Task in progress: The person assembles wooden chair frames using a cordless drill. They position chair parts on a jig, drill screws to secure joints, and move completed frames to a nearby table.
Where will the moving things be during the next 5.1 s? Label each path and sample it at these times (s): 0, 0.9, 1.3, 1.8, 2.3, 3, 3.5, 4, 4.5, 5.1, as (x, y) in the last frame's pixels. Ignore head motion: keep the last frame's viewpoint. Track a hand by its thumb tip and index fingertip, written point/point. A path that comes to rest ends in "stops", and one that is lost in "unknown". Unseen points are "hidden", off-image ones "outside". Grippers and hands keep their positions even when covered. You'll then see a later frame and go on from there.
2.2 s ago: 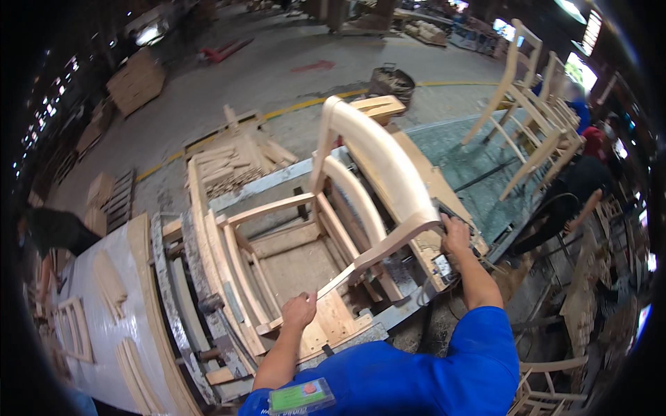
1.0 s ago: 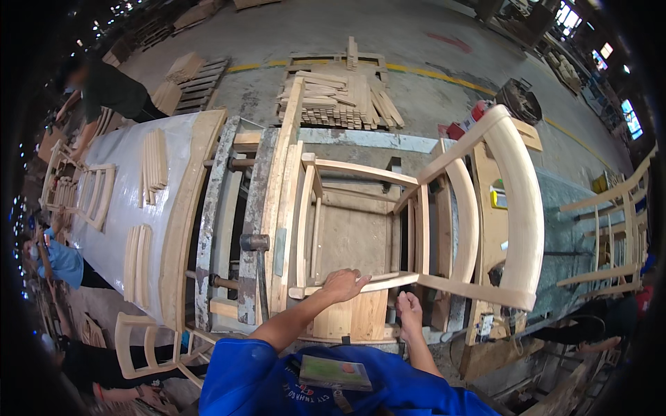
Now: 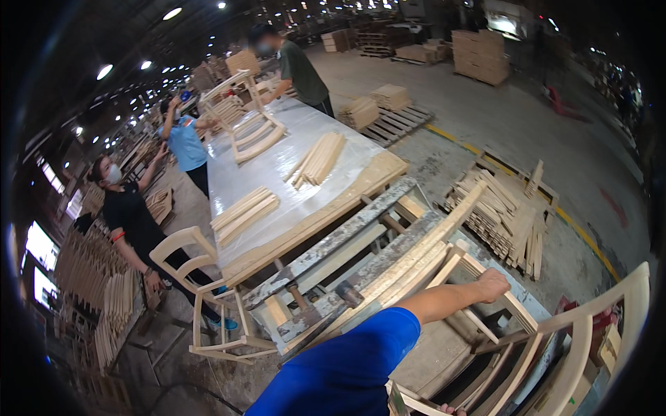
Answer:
wooden chair frame: (510, 348) (552, 372) hidden hidden hidden hidden hidden hidden hidden hidden
left hand: (497, 292)/(500, 292) (597, 283)/(600, 281) unknown
right hand: (465, 410)/(452, 408) outside unknown

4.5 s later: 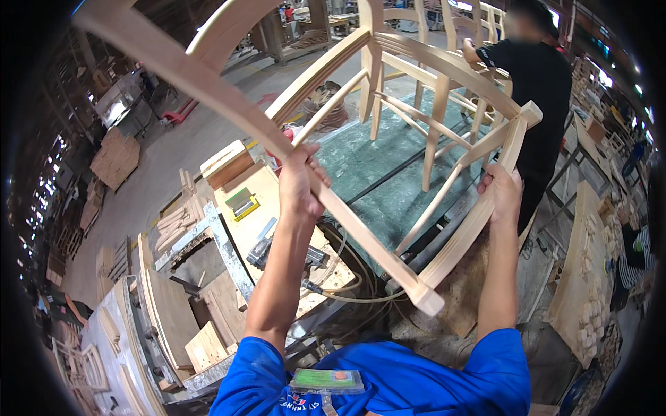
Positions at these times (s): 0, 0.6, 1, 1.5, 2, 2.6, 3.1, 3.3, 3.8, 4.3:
wooden chair frame: (349, 140) (387, 99) (358, 100) (365, 100) (238, 191) stops
left hand: (315, 143)/(312, 150) (341, 117)/(344, 123) (338, 123)/(341, 130) (330, 104)/(337, 120) (279, 332)/(291, 333) outside outside outside outside outside
right hand: (490, 162)/(494, 161) (451, 115)/(452, 118) (441, 111)/(446, 112) (438, 105)/(444, 110) (398, 121)/(397, 119) (263, 223)/(271, 206) (183, 376)/(181, 373) (188, 408)/(186, 405) outside outside

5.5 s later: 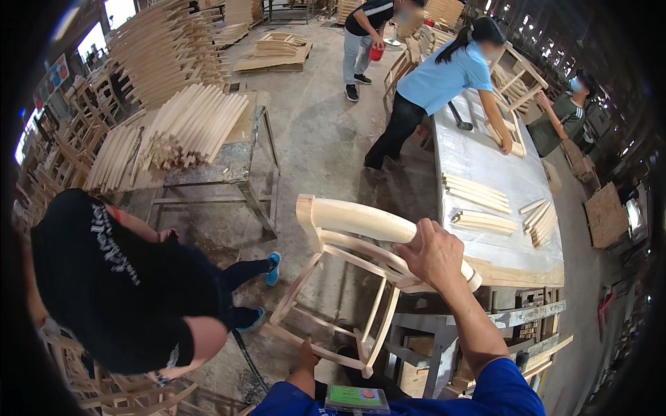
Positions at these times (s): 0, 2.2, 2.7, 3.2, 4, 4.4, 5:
wooden chair frame: (354, 276) hidden hidden hidden outside outside outside

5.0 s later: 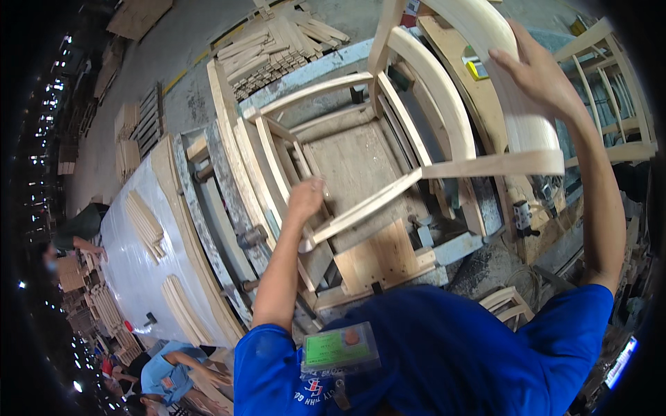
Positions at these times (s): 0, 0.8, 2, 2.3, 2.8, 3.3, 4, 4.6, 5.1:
wooden chair frame: (385, 135) (395, 158) (392, 154) (392, 153) (387, 154) stops
left hand: (321, 177)/(315, 183) (349, 227)/(344, 231) (372, 211)/(372, 217) (372, 213)/(371, 220) (373, 211)/(371, 217) (268, 241)/(261, 235) (270, 250)/(254, 251) (276, 254)/(264, 254) (270, 256)/(260, 257)
right hand: (491, 47)/(496, 19) (510, 80)/(519, 52) (532, 214)/(545, 196) (531, 213)/(544, 197) (530, 212)/(543, 196) (468, 254)/(487, 234) (443, 314)/(440, 315) (477, 274)/(473, 274) (475, 242)/(473, 235)

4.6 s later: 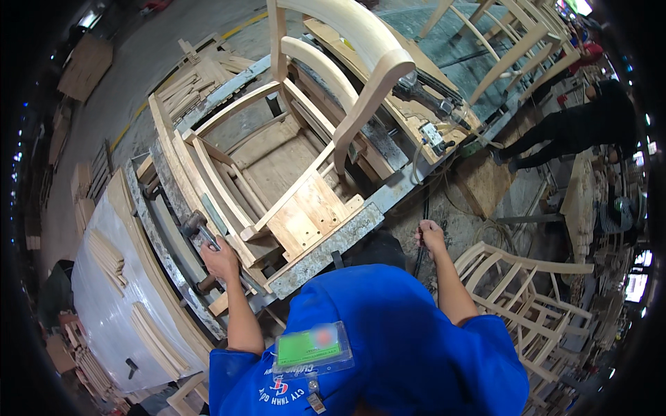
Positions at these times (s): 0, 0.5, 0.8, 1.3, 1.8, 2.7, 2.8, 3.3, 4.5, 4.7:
dark mallet: (199, 230) (197, 233) (198, 232) (189, 223) (162, 171) (258, 225) (251, 252) hidden (172, 159) (176, 161)
left hand: (218, 236)/(208, 242) (212, 239)/(204, 244) (213, 237)/(205, 244) (211, 221)/(218, 225) (231, 281)/(231, 278) (203, 260)/(204, 258) (199, 259)/(198, 258) (231, 214)/(209, 212) (225, 216)/(198, 222) (221, 218)/(196, 226)
right hand: (420, 219)/(417, 222) (398, 180)/(396, 177) (364, 192)/(360, 187) (256, 223)/(250, 218) (212, 182)/(228, 195) (294, 223)/(299, 219) (281, 234)/(286, 230) unknown

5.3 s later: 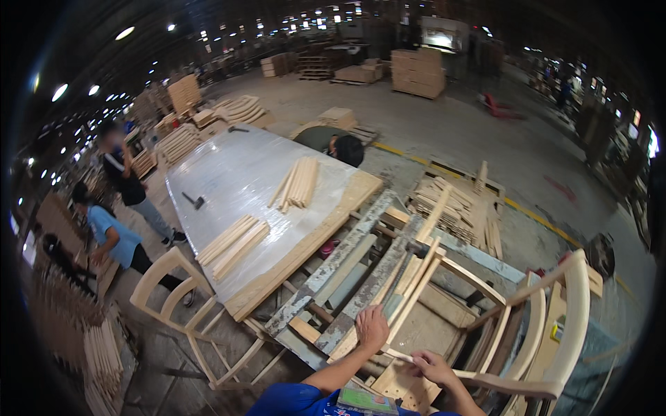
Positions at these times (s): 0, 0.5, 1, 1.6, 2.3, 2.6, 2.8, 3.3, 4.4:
pneumatic nail gun: hidden (545, 406) (545, 402) outside (496, 352) (492, 355) (489, 356) (490, 355) (495, 326)
left hand: (384, 314)/(381, 302) (394, 316)/(385, 302) (402, 344)/(404, 332) outside (493, 359)/(500, 373) (490, 360)/(501, 372) (490, 360)/(502, 371) (492, 363)/(505, 370) (470, 322)/(478, 332)
right hand: (414, 357)/(410, 357) (510, 412)/(512, 410) (535, 402)/(550, 393) outside (499, 332)/(491, 346) (490, 341)/(485, 353) (487, 341)/(482, 353) (486, 339)/(481, 353) (492, 343)/(488, 325)

